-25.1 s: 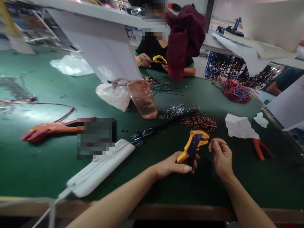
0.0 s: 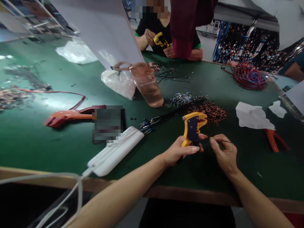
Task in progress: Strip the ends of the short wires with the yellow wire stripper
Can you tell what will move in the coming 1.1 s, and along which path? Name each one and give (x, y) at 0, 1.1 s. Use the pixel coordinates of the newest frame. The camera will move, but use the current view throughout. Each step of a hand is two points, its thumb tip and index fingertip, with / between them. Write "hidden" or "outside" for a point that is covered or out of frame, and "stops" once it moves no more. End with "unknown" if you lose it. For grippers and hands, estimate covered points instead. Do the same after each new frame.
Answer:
yellow and blue wire stripper: (192, 129) (198, 134)
short black wire: (220, 140) (225, 153)
left hand: (198, 150)/(204, 138) (204, 157)/(203, 148)

